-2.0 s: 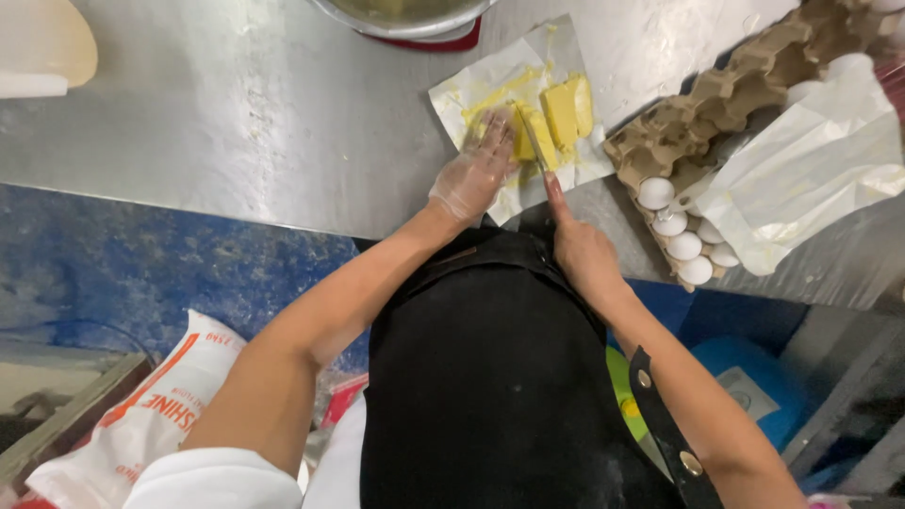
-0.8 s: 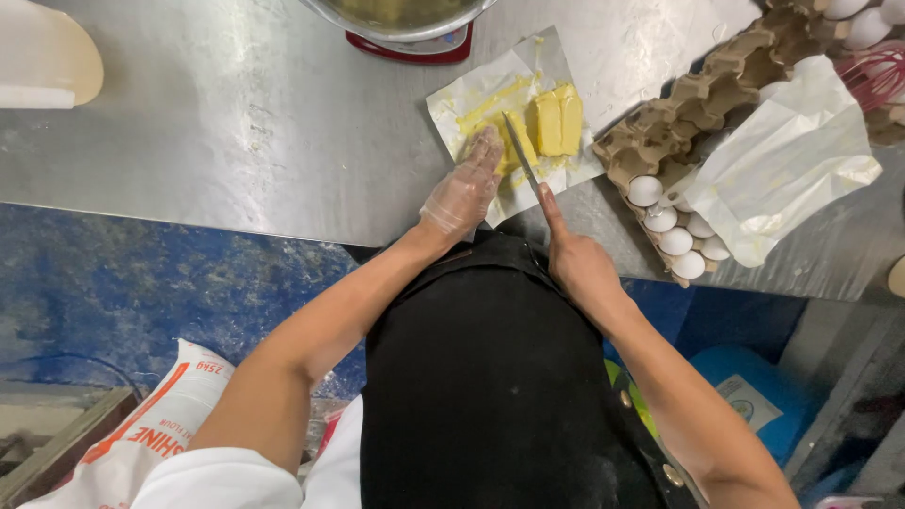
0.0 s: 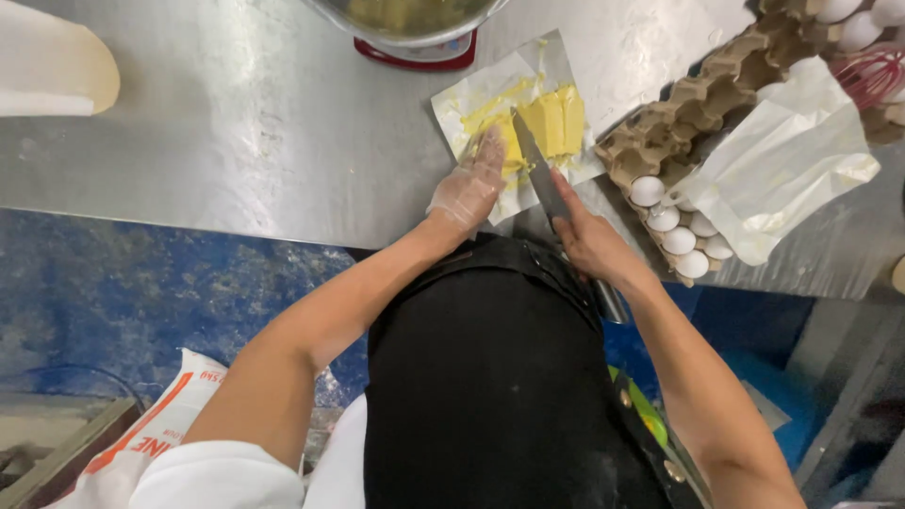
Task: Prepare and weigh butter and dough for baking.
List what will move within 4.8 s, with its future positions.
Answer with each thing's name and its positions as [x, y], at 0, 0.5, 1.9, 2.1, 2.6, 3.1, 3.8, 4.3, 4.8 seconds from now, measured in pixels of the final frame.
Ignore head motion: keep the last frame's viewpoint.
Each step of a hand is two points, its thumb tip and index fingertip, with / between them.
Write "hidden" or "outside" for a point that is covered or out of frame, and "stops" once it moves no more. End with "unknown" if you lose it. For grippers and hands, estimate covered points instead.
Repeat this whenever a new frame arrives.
steel chef's knife: [549, 194] [535, 181] [539, 188] [543, 191] [548, 181] [529, 192] [526, 184] [538, 198] [567, 157]
sliced yellow butter block: [506, 141] [517, 142] [521, 137] [525, 131] [539, 129] [522, 153] [516, 152] [528, 145] [569, 81]
left hand: [488, 179]/[496, 139] [500, 188]/[499, 141] [492, 184]/[509, 141] [489, 184]/[511, 140] [505, 190]/[502, 133] [500, 194]/[495, 143] [497, 199]/[488, 145] stops
right hand: [557, 225]/[557, 167] [554, 239]/[552, 187] [554, 230]/[549, 177] [556, 230]/[555, 175] [562, 235]/[569, 179] [547, 251]/[547, 199] [543, 246]/[537, 194] [560, 253]/[556, 196] [581, 219]/[620, 150]

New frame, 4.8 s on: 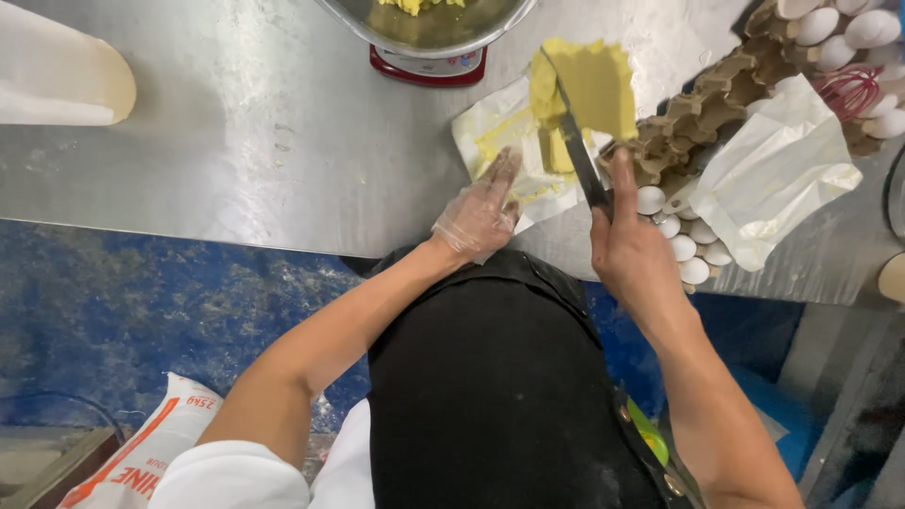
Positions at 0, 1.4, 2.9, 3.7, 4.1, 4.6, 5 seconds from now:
steel chef's knife: [583, 158] [542, 34] [672, 83] [626, 249] [614, 254] [595, 237] [598, 233]
sliced yellow butter block: [584, 88] outside outside stops
left hand: [513, 208]/[511, 149] outside unknown
right hand: [597, 218]/[634, 151] [546, 54]/outside [660, 133]/[670, 103] [628, 281]/[633, 288] [624, 286]/[629, 294] [597, 249]/[598, 269] [607, 248]/[612, 263]

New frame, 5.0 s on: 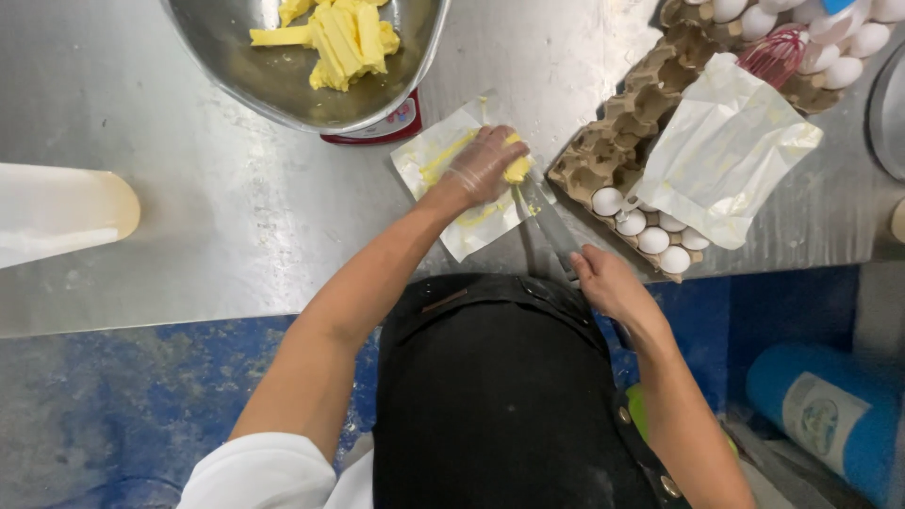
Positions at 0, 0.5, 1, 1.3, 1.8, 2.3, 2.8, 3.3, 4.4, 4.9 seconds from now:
steel chef's knife: [561, 242] [561, 239] [566, 224] [562, 218] [559, 212] [540, 196] [531, 187] [541, 218] [537, 207] [529, 194]
butter-smeared paper wrapper: [470, 177] [470, 177] [470, 177] [470, 177] [470, 177] [470, 177] [467, 170] [484, 190] [478, 177] [477, 177]
small yellow butter chunk: [515, 160] [496, 103] [421, 66] [377, 45] [377, 45] [377, 45] hidden hidden hidden hidden
left hand: [508, 181]/[527, 150] [518, 124]/[518, 92] unknown
right hand: [572, 255]/[584, 268] [574, 260]/[584, 271] [581, 251]/[592, 259] [574, 242]/[586, 251] [565, 241]/[577, 249] [549, 224]/[560, 232] [544, 215]/[556, 220] [567, 237]/[578, 241] [558, 227]/[570, 230] [546, 213]/[559, 214]

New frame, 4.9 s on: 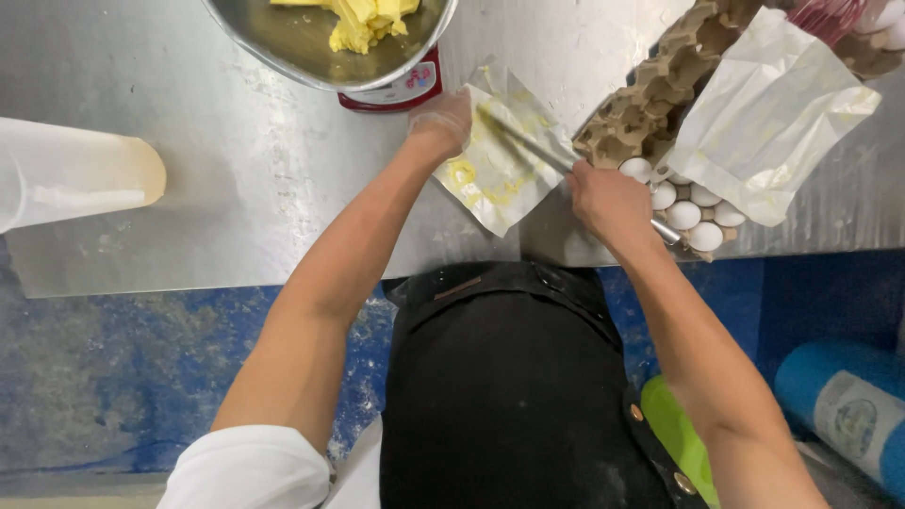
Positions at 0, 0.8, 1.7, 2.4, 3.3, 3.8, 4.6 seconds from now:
steel chef's knife: [552, 161] [542, 159] [547, 206] [551, 225] [528, 124] [482, 103] [447, 58]
left hand: [456, 114]/[459, 97] [452, 120]/[463, 91] [453, 122]/[465, 85] [483, 154]/[462, 83] [444, 119]/[446, 52] [369, 49]/[432, 28] outside
right hand: [569, 181]/[583, 182] [561, 176]/[572, 193] [569, 220]/[571, 236] [573, 242]/[584, 256] [546, 160]/[536, 176] [503, 130]/[497, 155] [470, 94]/[487, 106]

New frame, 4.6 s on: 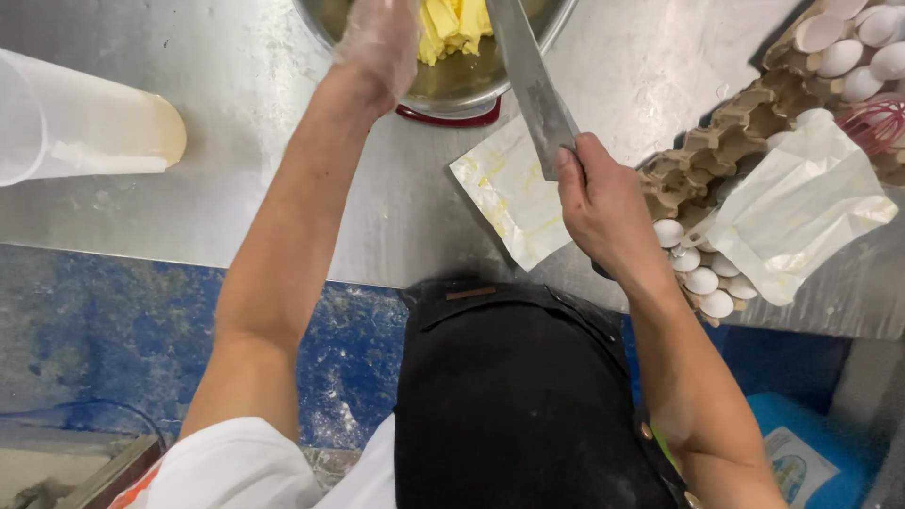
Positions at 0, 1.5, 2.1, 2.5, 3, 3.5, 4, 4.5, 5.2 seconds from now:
steel chef's knife: [544, 113] [532, 115] [635, 173] [606, 250] [602, 246] [610, 255] [593, 234] [588, 210] [560, 188]
butter-smeared paper wrapper: [522, 188] [522, 188] [522, 188] [538, 179] stops
left hand: outside/[419, 4] outside/[461, 16] [535, 174]/[537, 137] [535, 253]/[551, 216] [535, 255]/[550, 216] [531, 253]/[548, 216] stops
right hand: [561, 154]/[571, 166] [554, 163]/[562, 167] [639, 221]/[642, 229] [613, 285]/[617, 295] [607, 276]/[610, 285] [612, 290]/[618, 300] [596, 263]/[601, 275] [595, 237]/[601, 248] [577, 210]/[587, 222]

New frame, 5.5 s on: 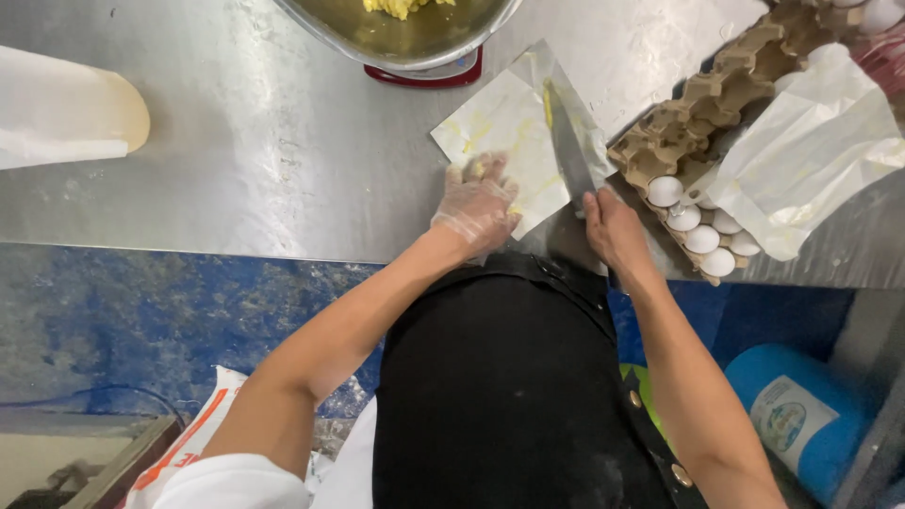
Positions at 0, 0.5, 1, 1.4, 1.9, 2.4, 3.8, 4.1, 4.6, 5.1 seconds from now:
steel chef's knife: [574, 167] [539, 177] [559, 200] [545, 205] [528, 195] [591, 217] [577, 241] [601, 233] [578, 204] [565, 159]
left hand: [516, 218]/[514, 186] [477, 199]/[457, 148] [498, 142]/[504, 127] [553, 113]/[529, 105] [571, 108]/[542, 86] [551, 141]/[536, 138] [564, 134]/[522, 135] [549, 189]/[541, 148] [529, 218]/[540, 175] [522, 215]/[537, 175]
right hand: [586, 197]/[595, 208] [557, 199]/[567, 208] [579, 222]/[590, 230] [564, 226]/[574, 237] [541, 206]/[546, 216] [605, 242]/[611, 259] [599, 262]/[607, 274] [609, 262]/[610, 278] [587, 229]/[587, 246] [575, 176]/[577, 194]

